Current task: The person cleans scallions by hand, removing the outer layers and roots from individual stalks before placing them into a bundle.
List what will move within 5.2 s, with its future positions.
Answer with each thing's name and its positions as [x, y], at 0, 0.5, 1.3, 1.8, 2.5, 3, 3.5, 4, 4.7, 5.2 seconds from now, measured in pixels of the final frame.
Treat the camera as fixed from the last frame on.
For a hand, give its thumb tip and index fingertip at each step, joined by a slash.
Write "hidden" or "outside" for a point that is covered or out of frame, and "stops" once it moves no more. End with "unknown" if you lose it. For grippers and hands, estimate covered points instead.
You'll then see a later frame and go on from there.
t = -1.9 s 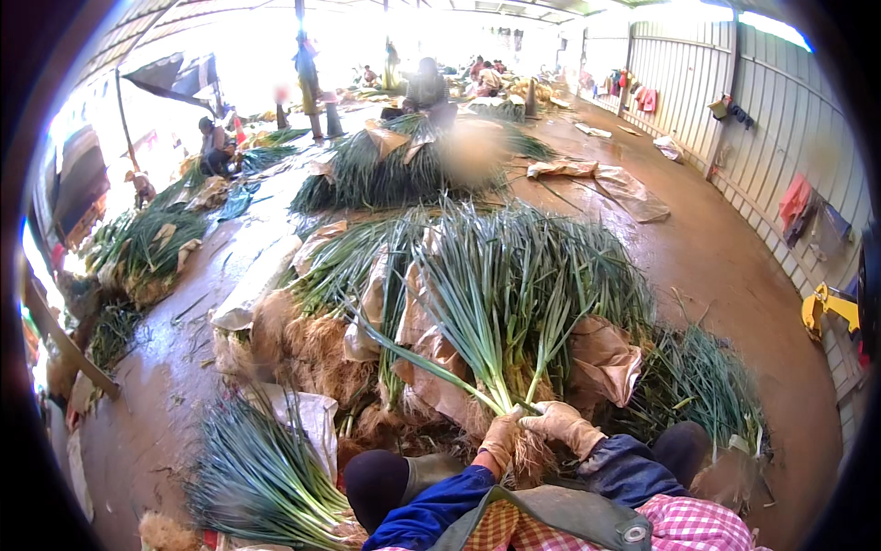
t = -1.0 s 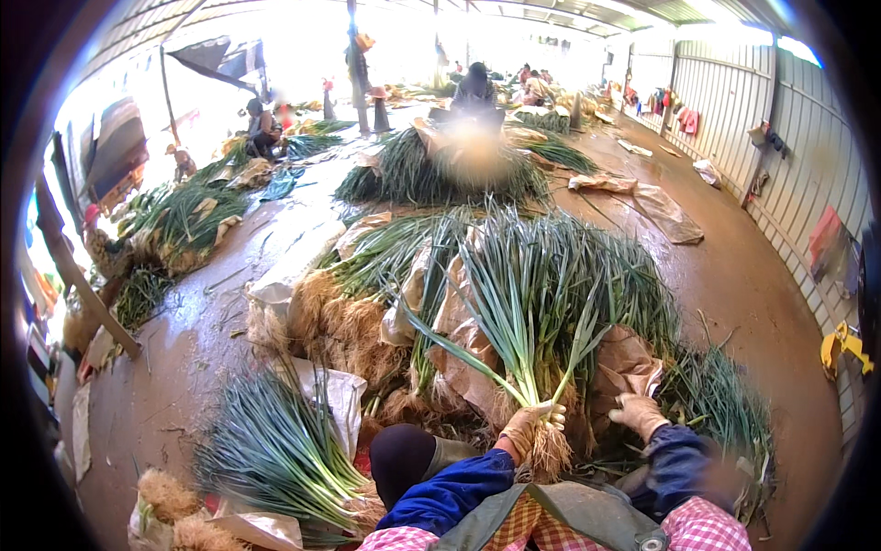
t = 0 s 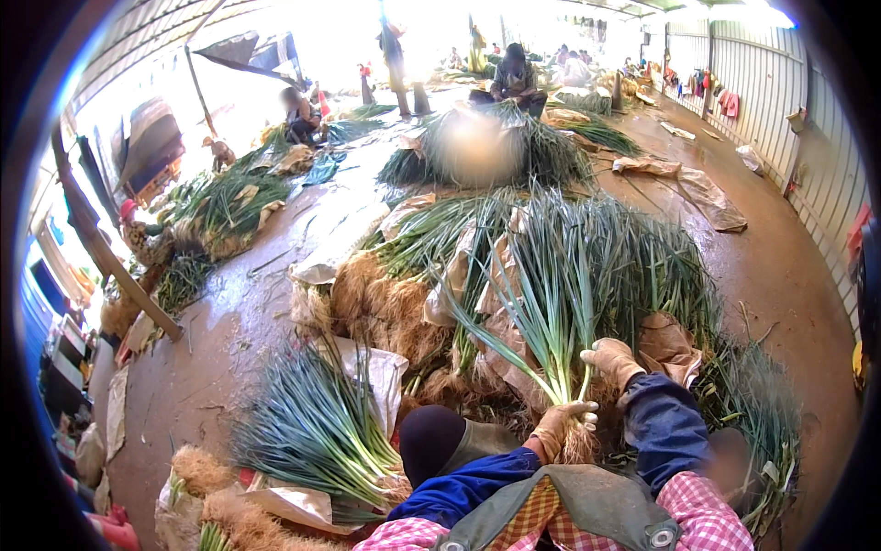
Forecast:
left hand: [587, 402]/[596, 405] [585, 395]/[593, 398] [576, 395]/[582, 394] [582, 393]/[590, 393] [579, 389]/[590, 390] [573, 396]/[578, 398] [580, 393]/[586, 396] [585, 397]/[593, 399] [585, 393]/[588, 392] [581, 386]/[589, 384]
right hand: [585, 355]/[595, 363] [578, 379]/[584, 381] [590, 378]/[587, 396] [625, 374]/[620, 393] [574, 402]/[571, 403] [573, 416]/[571, 409] [579, 408]/[576, 405] [580, 406]/[575, 406] [583, 405]/[578, 403] [594, 403]/[589, 404]

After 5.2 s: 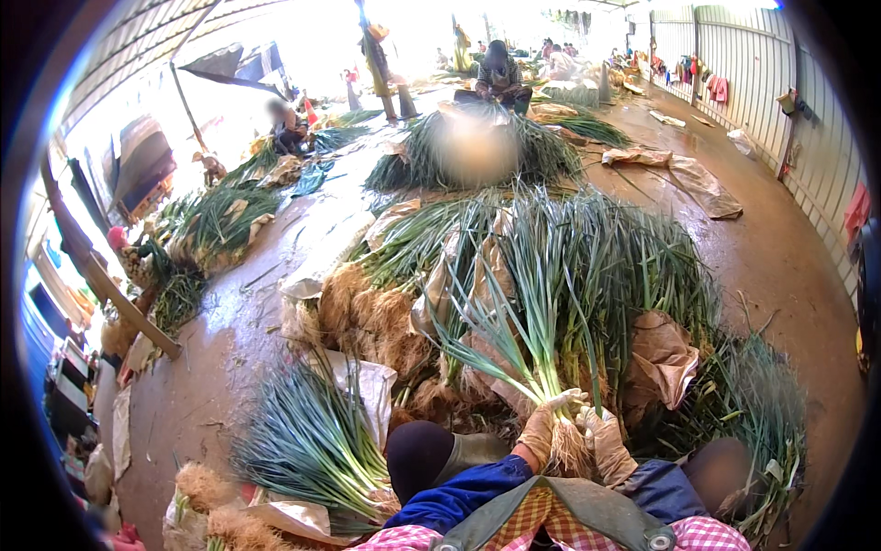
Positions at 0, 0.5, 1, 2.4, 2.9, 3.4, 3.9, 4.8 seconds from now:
bunch of scallions with roots: [534, 344] [533, 340] [549, 345] [557, 356] [544, 349] [550, 348] [547, 350] [539, 350]
long green scallion leaf: [589, 344] [789, 306] hidden hidden hidden hidden hidden hidden
left hand: [570, 393]/[579, 390] [567, 391]/[573, 386] [571, 396]/[577, 393] [584, 411]/[591, 407] [571, 397]/[579, 395] [577, 400]/[582, 396] [575, 398]/[580, 398] [566, 405]/[566, 400]
right hand: [586, 410]/[581, 411] [772, 393]/[774, 393] [626, 386]/[629, 384] [599, 353]/[606, 368] [590, 385]/[585, 401] [583, 359]/[591, 357] [585, 406]/[575, 413] [566, 388]/[583, 402]

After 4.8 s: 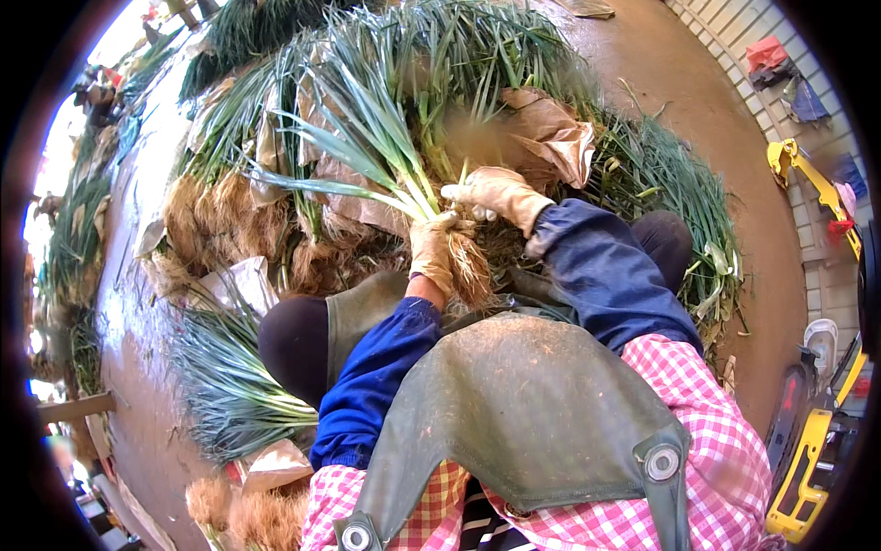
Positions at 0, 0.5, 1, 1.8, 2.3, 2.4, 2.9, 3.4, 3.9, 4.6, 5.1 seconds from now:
bunch of scallions with roots: [396, 163] [406, 163] [398, 167] [394, 169] [407, 154] [391, 155] [392, 176] [402, 169] [388, 180] [402, 178] [395, 177]
left hand: [453, 213]/[450, 208] [461, 213]/[459, 209] [449, 213]/[449, 205] [450, 215]/[449, 209] [457, 204]/[455, 191] [443, 202]/[448, 193] [452, 237]/[460, 239] [440, 230]/[453, 221] [436, 229]/[448, 221] [445, 229]/[458, 221] [442, 219]/[452, 212]
right hand: [445, 194]/[471, 204] [489, 177]/[502, 195] [450, 212]/[450, 206] [448, 215]/[442, 207] [536, 287]/[539, 286] [519, 266]/[521, 259] [467, 160]/[450, 175] [437, 183]/[439, 185] [400, 156]/[413, 175] [468, 140]/[450, 158] [470, 157]/[452, 171]

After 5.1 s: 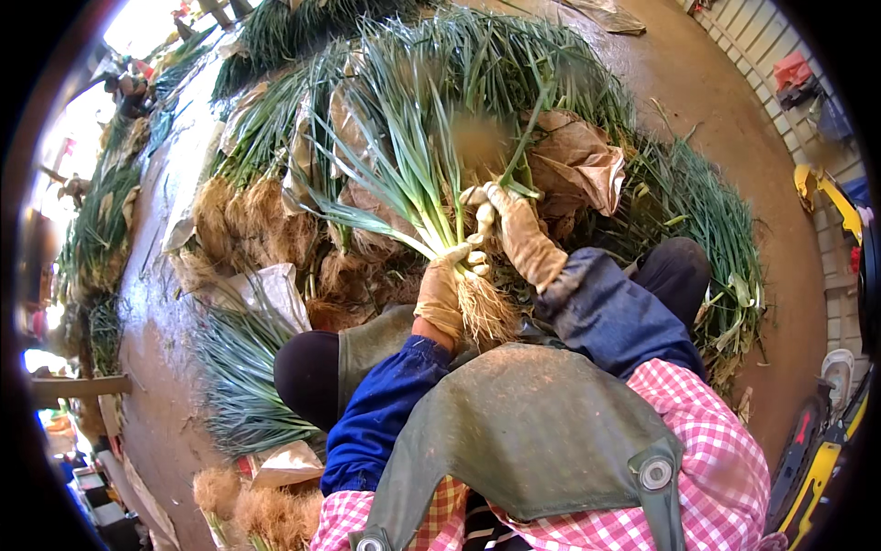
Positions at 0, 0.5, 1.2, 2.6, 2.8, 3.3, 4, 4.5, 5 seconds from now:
bunch of scallions with roots: [421, 200] [372, 187] [411, 183] [378, 192] [373, 198] [391, 194] [382, 198] [389, 196] [399, 198]
single thick scallion: hidden hidden hidden [419, 137] [419, 137] [446, 148] [420, 158] [426, 153] [431, 153]
left hand: [466, 244]/[476, 237] [419, 212]/[428, 198] [471, 218]/[475, 213] [436, 216]/[436, 209] [432, 222]/[433, 215] [459, 220]/[457, 216] [448, 222]/[445, 215] [444, 222]/[447, 221] [435, 216]/[448, 210]
right hand: [496, 182]/[477, 196] [508, 200]/[508, 202] [510, 118]/[501, 125] [472, 182]/[484, 187] [505, 142]/[512, 148] [448, 174]/[472, 169] [476, 310]/[485, 306] [437, 189]/[431, 189] [465, 220]/[463, 215]

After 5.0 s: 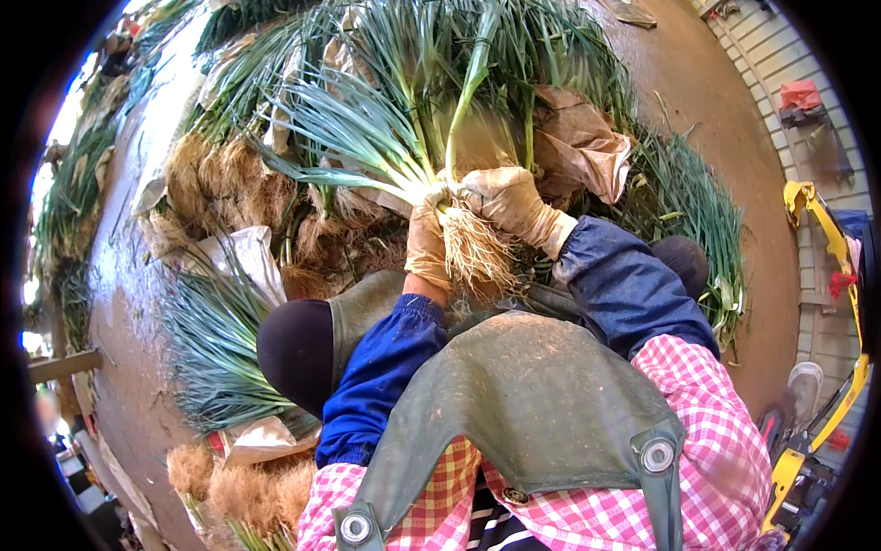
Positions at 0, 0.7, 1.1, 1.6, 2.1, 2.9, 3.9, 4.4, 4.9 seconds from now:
single thick scallion: [461, 117] [465, 112] [464, 119] [472, 109] [482, 98] hidden hidden hidden hidden
left hand: [436, 185]/[449, 180] [464, 192]/[464, 188] [467, 201]/[472, 191] [452, 204]/[456, 200] [461, 194]/[470, 186] [467, 201]/[474, 191] [467, 200]/[476, 193] [443, 190]/[457, 167] [446, 226]/[458, 217]
right hand: [468, 193]/[466, 187] [519, 298]/[519, 287] [463, 113]/[473, 102] [428, 162]/[439, 163] [528, 151]/[541, 144] [450, 140]/[439, 155] [462, 144]/[453, 152] [760, 233]/[767, 238] [431, 171]/[416, 181]

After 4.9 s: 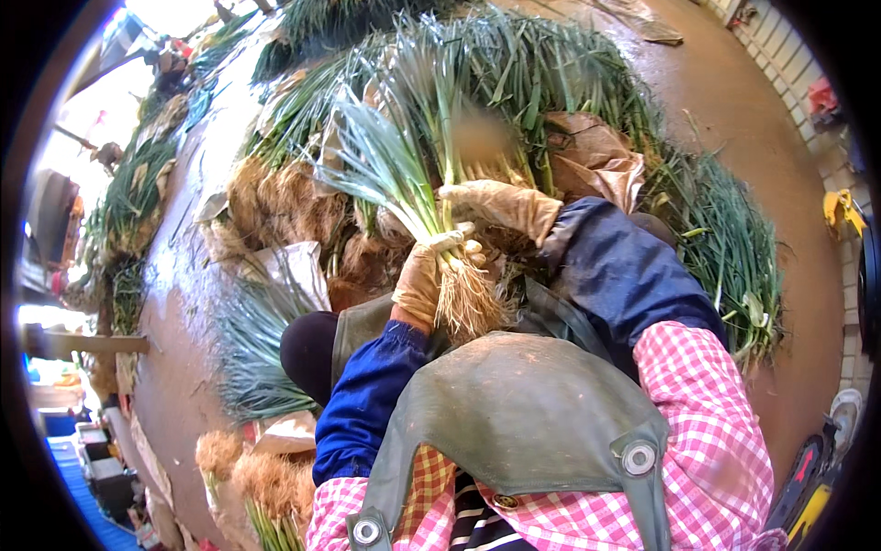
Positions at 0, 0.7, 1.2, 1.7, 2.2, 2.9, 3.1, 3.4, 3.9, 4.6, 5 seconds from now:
bunch of scallions with roots: [410, 196] [349, 88] [456, 142] [447, 153] [537, 85] [554, 84] [563, 87] [544, 102] [537, 102] [361, 166] [184, 316]
left hand: [455, 238]/[469, 231] [281, 195]/[283, 178] [465, 214]/[468, 207] [460, 212]/[476, 210] [481, 270]/[486, 257] [467, 296]/[461, 270] [502, 172]/[501, 160] [509, 258]/[497, 297] [481, 174]/[471, 94] [266, 230]/[257, 191] [211, 392]/[181, 394]
right hand: [445, 192]/[436, 202] [642, 106]/[637, 111] [487, 174]/[467, 185] [442, 129]/[414, 135] [529, 73]/[525, 62] [543, 70]/[546, 61] [540, 71]/[539, 63] [545, 88]/[546, 81] [513, 98]/[511, 85] [558, 60]/[534, 62] [358, 62]/[352, 68]

